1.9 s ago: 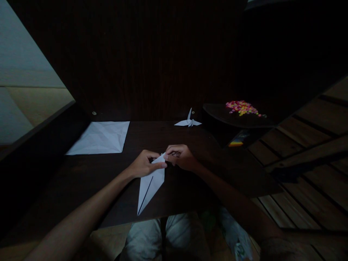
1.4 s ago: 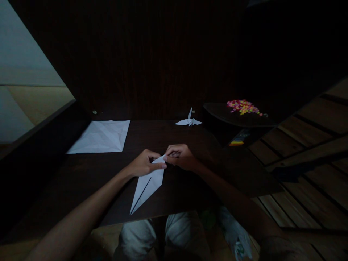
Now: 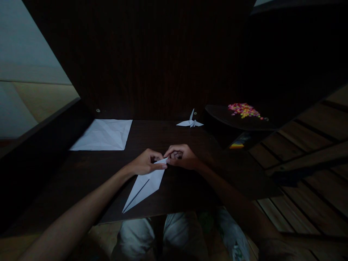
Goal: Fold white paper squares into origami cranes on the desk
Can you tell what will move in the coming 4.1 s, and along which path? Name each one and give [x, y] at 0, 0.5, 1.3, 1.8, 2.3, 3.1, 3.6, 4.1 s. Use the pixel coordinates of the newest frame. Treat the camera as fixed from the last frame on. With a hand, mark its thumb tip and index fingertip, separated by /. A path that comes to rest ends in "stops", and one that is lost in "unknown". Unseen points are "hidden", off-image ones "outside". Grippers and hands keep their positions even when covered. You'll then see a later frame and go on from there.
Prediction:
partly folded white origami paper: [147, 183] [145, 185] [143, 187] [145, 185] [146, 184] [149, 183] [150, 183] [154, 179]
left hand: [167, 167]/[161, 169] [167, 169]/[161, 171] [167, 174]/[159, 174] [168, 165]/[165, 167] [168, 164]/[165, 167] [168, 160]/[165, 162] [167, 159]/[165, 166] [167, 154]/[167, 156]
right hand: [166, 162]/[165, 158] [165, 166]/[167, 162] [163, 168]/[170, 169] [166, 152]/[170, 163] [167, 161]/[168, 161] [167, 154]/[168, 156] [166, 156]/[166, 156] [167, 151]/[170, 153]

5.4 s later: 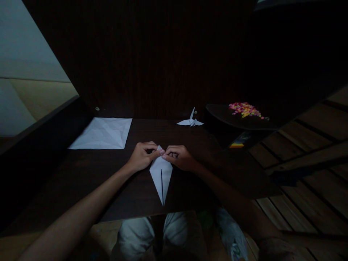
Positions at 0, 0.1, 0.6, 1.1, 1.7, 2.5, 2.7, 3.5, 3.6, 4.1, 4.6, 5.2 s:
partly folded white origami paper: [162, 173] [161, 173] [164, 167] [164, 168] [164, 168] [163, 168] [163, 169] [163, 167] [163, 167] [163, 168] [162, 170] [160, 164]
left hand: [164, 151]/[163, 155] [164, 152]/[163, 155] [164, 150]/[163, 152] [165, 155]/[164, 158] [165, 154]/[164, 155] [161, 145]/[161, 146] [161, 144]/[159, 144] [158, 142]/[160, 143] [157, 139]/[160, 141] [162, 147]/[160, 150] [162, 147]/[161, 150] [162, 153]/[159, 152]

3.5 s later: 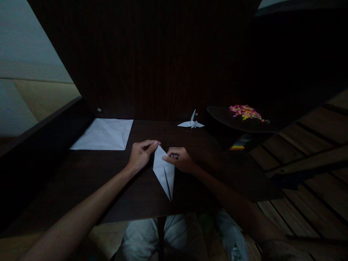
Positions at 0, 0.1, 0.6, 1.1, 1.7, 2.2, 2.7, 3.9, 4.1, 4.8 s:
left hand: [159, 143]/[161, 145] [158, 141]/[161, 143] [163, 148]/[161, 151] [163, 149]/[162, 152] [163, 155]/[160, 153] [161, 160]/[155, 162] [162, 160]/[155, 162] [165, 160]/[163, 162] [165, 160]/[163, 162] [166, 153]/[166, 154]

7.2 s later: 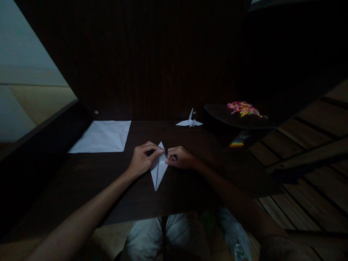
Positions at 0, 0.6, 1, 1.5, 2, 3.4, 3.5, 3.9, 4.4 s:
partly folded white origami paper: [159, 166] [158, 167] [159, 167] [160, 168] [166, 160] [162, 160] stops
left hand: [163, 151]/[163, 153] [164, 153]/[164, 154] [165, 156]/[162, 157] [164, 154]/[162, 158] [161, 151]/[160, 153] [158, 156]/[162, 152] [158, 155]/[161, 150] [157, 155]/[158, 139] [157, 154]/[158, 154]
right hand: [166, 163]/[170, 163] [163, 160]/[168, 163] [163, 158]/[166, 161] [163, 158]/[166, 161] [168, 148]/[170, 154] [166, 157]/[167, 158] [166, 157]/[167, 158] [167, 155]/[166, 147] [167, 154]/[165, 154]

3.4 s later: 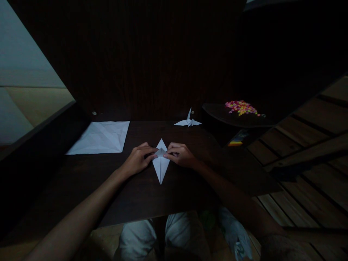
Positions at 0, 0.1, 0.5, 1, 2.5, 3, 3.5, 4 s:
partly folded white origami paper: [161, 160] [160, 161] [161, 157] [161, 159] [162, 151] [163, 152] [162, 155] [157, 154]
left hand: [157, 156]/[160, 153] [156, 155]/[160, 150] [155, 155]/[156, 139] [156, 154]/[156, 154] [157, 148]/[152, 146] [162, 154]/[160, 157] [162, 156]/[162, 154] [159, 152]/[159, 152]
right hand: [164, 157]/[165, 158] [164, 156]/[165, 157] [166, 155]/[165, 147] [165, 154]/[164, 154] [167, 147]/[172, 140] [168, 147]/[173, 141] [165, 153]/[168, 147] [168, 148]/[167, 146]

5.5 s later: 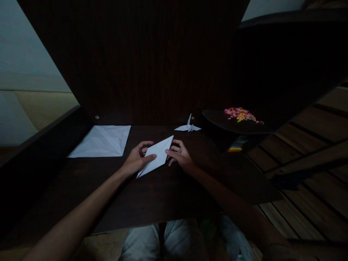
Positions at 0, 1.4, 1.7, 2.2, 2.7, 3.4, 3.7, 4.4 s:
partly folded white origami paper: [156, 156] [166, 160] [166, 161] [162, 157] [158, 156] [158, 160] [163, 158] [162, 156]
left hand: [158, 156]/[153, 144] [159, 157]/[159, 154] [162, 161]/[157, 152] [160, 157]/[158, 152] [159, 156]/[153, 151] [161, 157]/[155, 155] [161, 157]/[160, 154] [160, 160]/[160, 148]
right hand: [166, 152]/[171, 143] [164, 158]/[170, 144] [163, 159]/[169, 144] [170, 148]/[169, 148] [166, 154]/[166, 150] [162, 160]/[163, 153] [164, 155]/[167, 147] [164, 158]/[165, 145]

